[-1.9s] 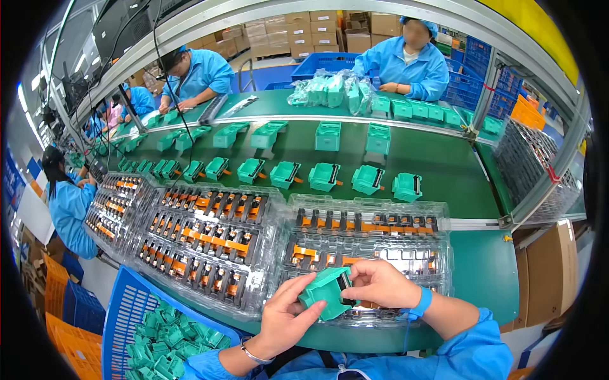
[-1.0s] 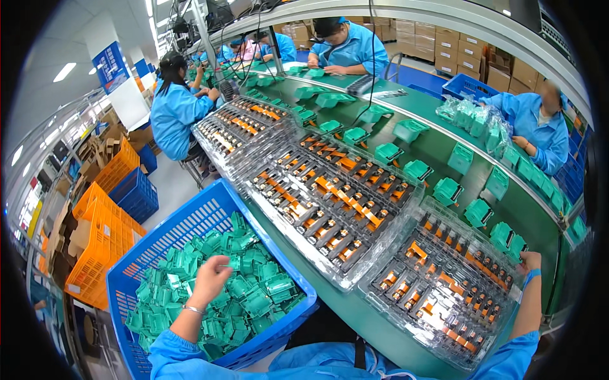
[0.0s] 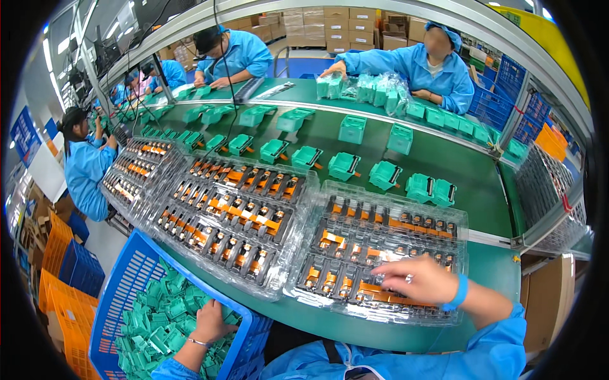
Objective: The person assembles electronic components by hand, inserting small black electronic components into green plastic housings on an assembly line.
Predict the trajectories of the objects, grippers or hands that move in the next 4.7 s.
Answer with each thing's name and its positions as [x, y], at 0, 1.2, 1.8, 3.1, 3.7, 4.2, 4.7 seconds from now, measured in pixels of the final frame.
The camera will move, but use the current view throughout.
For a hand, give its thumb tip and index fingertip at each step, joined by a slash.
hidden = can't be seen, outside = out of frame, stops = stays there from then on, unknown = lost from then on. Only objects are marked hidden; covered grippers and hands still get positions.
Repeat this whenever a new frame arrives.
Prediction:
green plastic housing: hidden [354, 268] [373, 256] [368, 266] [375, 275] [450, 237] [461, 194]
black component with orange ribbon: hidden [434, 241] [416, 250] [397, 259] [405, 269] [475, 226] [470, 195]
left hand: [237, 331]/[219, 300] [334, 275]/[343, 258] [355, 286]/[350, 257] [347, 286]/[340, 275] [350, 294]/[343, 285] [352, 302]/[350, 278] [180, 304]/[176, 298]
right hand: [387, 285]/[376, 272] [407, 254]/[402, 242] [387, 262]/[375, 259] [381, 276]/[384, 267] [380, 284]/[386, 278] [435, 260]/[438, 250] [461, 198]/[468, 199]

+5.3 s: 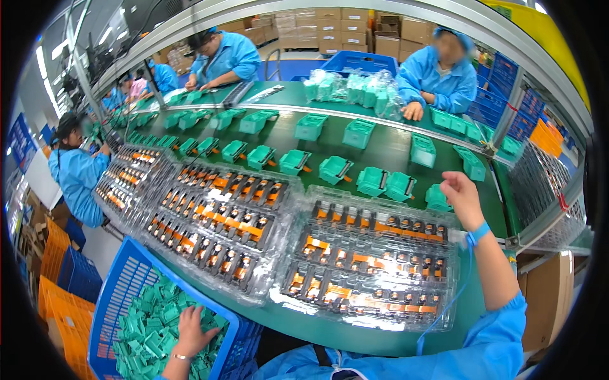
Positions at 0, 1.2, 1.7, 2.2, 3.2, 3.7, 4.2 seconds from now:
green plastic housing: hidden hidden [150, 304] [333, 269] [336, 270] [340, 277] [347, 284]
black component with orange ribbon: hidden [328, 279] [354, 258] [396, 237] [366, 261] [364, 273] [377, 273]
left hand: [216, 332]/[200, 310] [211, 327]/[205, 308] [163, 323]/[162, 318] [321, 278]/[330, 267] [332, 293]/[326, 278] [334, 302]/[330, 284] [340, 304]/[331, 275]
right hand: [441, 188]/[443, 178] [334, 299]/[337, 290] [355, 274]/[353, 259] [386, 243]/[385, 235] [365, 269]/[367, 259] [360, 280]/[365, 270] [377, 283]/[379, 272]

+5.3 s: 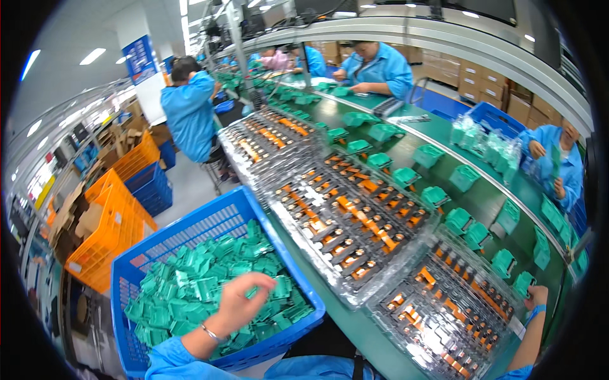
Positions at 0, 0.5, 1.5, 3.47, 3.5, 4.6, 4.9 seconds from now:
green plastic housing: [524, 283] [521, 269] stops
green plastic housing: hidden hidden [335, 301] [418, 305] [418, 305] [490, 299] [533, 287]
black component with orange ribbon: [531, 288] [529, 273] stops
black component with orange ribbon: hidden hidden hidden [438, 311] [438, 312] [507, 299] [539, 293]
left hand: [264, 289]/[269, 287] [234, 304]/[230, 279] [329, 275]/[367, 290] [413, 319]/[412, 307] [413, 319]/[412, 307] [411, 328]/[422, 309] [411, 316]/[417, 303]
right hand: [531, 288]/[532, 289] [543, 276]/[544, 274] [401, 289]/[410, 269] [443, 316]/[450, 305] [443, 316]/[450, 304] [509, 311]/[516, 302] [538, 291]/[541, 293]

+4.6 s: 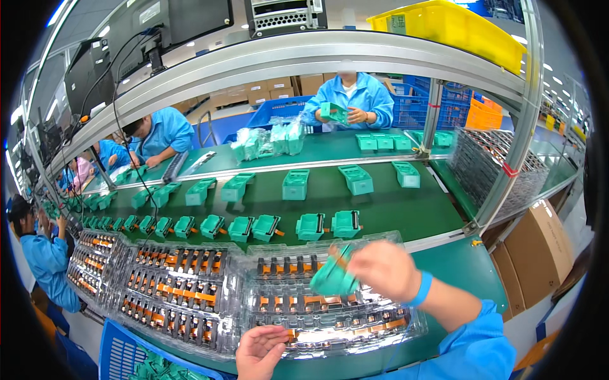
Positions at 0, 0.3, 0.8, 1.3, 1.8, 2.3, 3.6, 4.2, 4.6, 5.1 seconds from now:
green plastic housing: [335, 274] [396, 211] [380, 222] [343, 232] stops
green plastic housing: hidden hidden hidden hidden hidden hidden [286, 327] [274, 322] [280, 323] [287, 330]
black component with orange ribbon: [352, 261] [408, 209] [393, 219] [353, 228] stops
black component with orange ribbon: hidden hidden hidden hidden [290, 330] [299, 302] [296, 314] [305, 305] [300, 308] [305, 321]
left hand: [283, 347]/[276, 329] [275, 338]/[269, 327] [278, 342]/[271, 331] [174, 358]/[164, 355] outside outside [264, 321]/[285, 313] [266, 334]/[265, 311] [279, 337]/[264, 315] [287, 345]/[272, 324]
right hand: [362, 271]/[356, 263] [403, 210]/[409, 208] [392, 215]/[399, 211] [286, 354]/[270, 338] [282, 349]/[285, 332] [298, 318]/[304, 308] [294, 325]/[283, 316] [306, 318]/[307, 307] [303, 318]/[305, 309] [303, 326]/[304, 318]

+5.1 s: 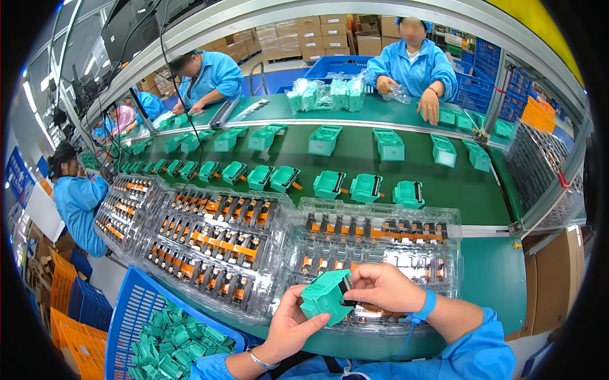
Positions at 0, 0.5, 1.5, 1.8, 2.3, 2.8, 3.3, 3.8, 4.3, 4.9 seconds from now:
green plastic housing: [325, 296] [327, 294] [432, 197] [407, 199] stops
green plastic housing: hidden hidden hidden hidden hidden hidden hidden [164, 307] [302, 330] [329, 275]
black component with orange ribbon: [346, 290] [350, 284] [443, 195] [419, 197] stops
black component with orange ribbon: hidden hidden hidden hidden hidden [274, 310] [307, 297] [354, 272] [353, 293] [359, 272]
left hand: [326, 315]/[315, 289] [332, 321]/[309, 280] [321, 306]/[317, 289] [342, 330]/[347, 326] [219, 355]/[221, 351] [176, 335]/[170, 328] [200, 310]/[184, 296] [155, 315]/[151, 307] [296, 324]/[298, 307] [323, 293]/[326, 272]
right hand: [347, 296]/[349, 287] [354, 292]/[354, 285] [441, 195]/[446, 194] [436, 185]/[436, 178] [302, 318]/[294, 299] [302, 311]/[293, 291] [351, 276]/[347, 273] [378, 257]/[367, 261] [357, 294]/[346, 301] [356, 275]/[346, 279]

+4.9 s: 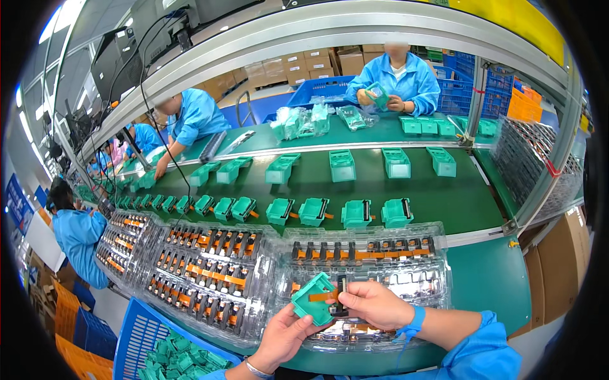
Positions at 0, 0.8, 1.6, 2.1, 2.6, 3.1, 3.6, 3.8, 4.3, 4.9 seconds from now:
green plastic housing: [315, 299] [320, 304] [325, 309] [377, 277] [426, 205] [411, 212] stops
black component with orange ribbon: [342, 294] [344, 294] [344, 301] [400, 266] [438, 203] [422, 209] stops
clear plastic tray: [366, 283] [366, 283] [366, 283] [366, 283] [366, 283] [366, 283] [366, 286] [375, 275] [524, 281] [490, 366]
left hand: [311, 317]/[313, 297] [314, 324]/[307, 312] [315, 327]/[309, 317] [321, 332]/[320, 317] [334, 335]/[336, 329] [337, 336]/[339, 329] [346, 343]/[349, 338] [344, 346]/[347, 343] [335, 343]/[340, 335] [347, 345]/[351, 336]
right hand: [341, 297]/[332, 302] [348, 303]/[354, 295] [344, 308]/[346, 300] [408, 284]/[406, 280] [432, 202]/[437, 202] [443, 207]/[442, 207] [448, 288]/[449, 276] [460, 286]/[460, 272] [531, 350]/[535, 338] unknown

